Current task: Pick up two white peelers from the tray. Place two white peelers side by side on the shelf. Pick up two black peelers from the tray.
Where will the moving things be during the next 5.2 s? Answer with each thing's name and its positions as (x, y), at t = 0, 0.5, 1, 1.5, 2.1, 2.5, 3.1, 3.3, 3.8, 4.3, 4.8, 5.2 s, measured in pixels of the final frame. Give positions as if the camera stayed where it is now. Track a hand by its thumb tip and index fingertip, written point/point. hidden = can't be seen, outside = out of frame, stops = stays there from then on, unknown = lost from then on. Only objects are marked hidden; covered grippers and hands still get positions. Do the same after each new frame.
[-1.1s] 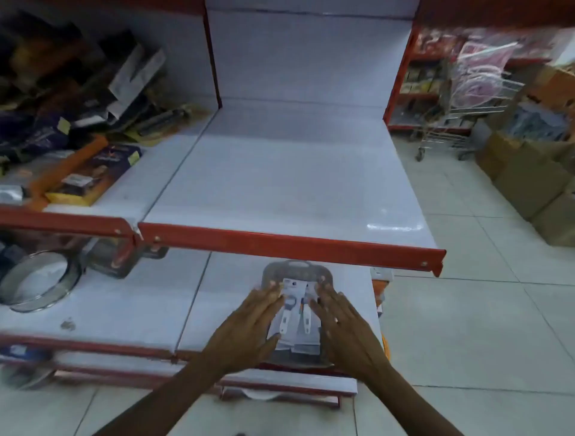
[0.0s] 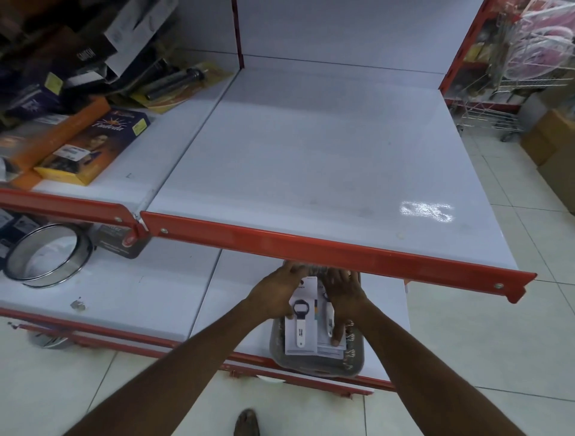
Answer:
white peeler in blister pack: (301, 318) (299, 321) (290, 309) (278, 154) (288, 181) (293, 195) (297, 203) stops
white peeler in blister pack: hidden (330, 322) (334, 307) (370, 154) (343, 191) (345, 200) (343, 204) stops
black peeler in blister pack: hidden hidden (311, 335) (311, 335) (311, 335) (311, 335) (311, 335) (311, 335) (311, 335) (306, 311) (355, 362) (413, 188)
black peeler in blister pack: hidden hidden (340, 336) (340, 336) (340, 336) (340, 336) (340, 336) (340, 336) (340, 336) (331, 314) (448, 394) (557, 192)
left hand: (296, 318)/(309, 266) (289, 315)/(301, 285) (282, 308)/(283, 293) (264, 100)/(255, 80) (297, 200)/(297, 153) (297, 219)/(308, 170) (300, 220)/(305, 168) (299, 270)/(304, 242) (305, 332)/(316, 279) (303, 325)/(309, 266) (304, 296)/(303, 276) (360, 145)/(348, 109)

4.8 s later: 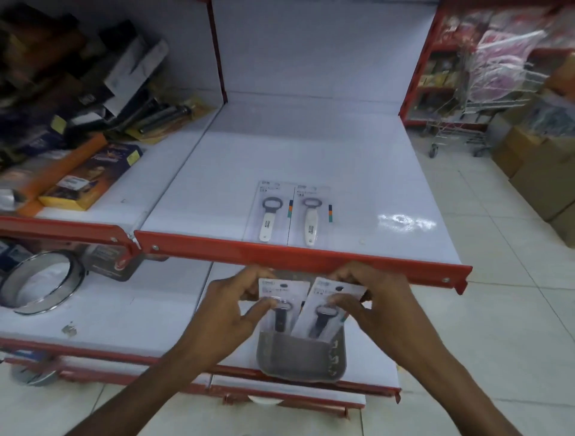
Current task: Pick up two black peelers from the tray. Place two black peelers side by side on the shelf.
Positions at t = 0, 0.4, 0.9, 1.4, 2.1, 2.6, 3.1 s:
black peeler in blister pack: (281, 308) (334, 198) (362, 207) (363, 219) (354, 224) stops
black peeler in blister pack: (324, 312) (430, 196) (411, 213) (417, 225) (405, 229) (400, 238) (400, 238)
left hand: (279, 298)/(276, 280) (316, 168)/(304, 141) (356, 189)/(343, 167) (357, 236)/(360, 194) (346, 233)/(348, 183) (315, 236)/(323, 192) (284, 236)/(290, 181)
right hand: (333, 294)/(332, 284) (419, 138)/(406, 128) (388, 182)/(387, 165) (396, 229)/(392, 199) (381, 224)/(383, 193) (355, 230)/(353, 203) (356, 232)/(355, 206)

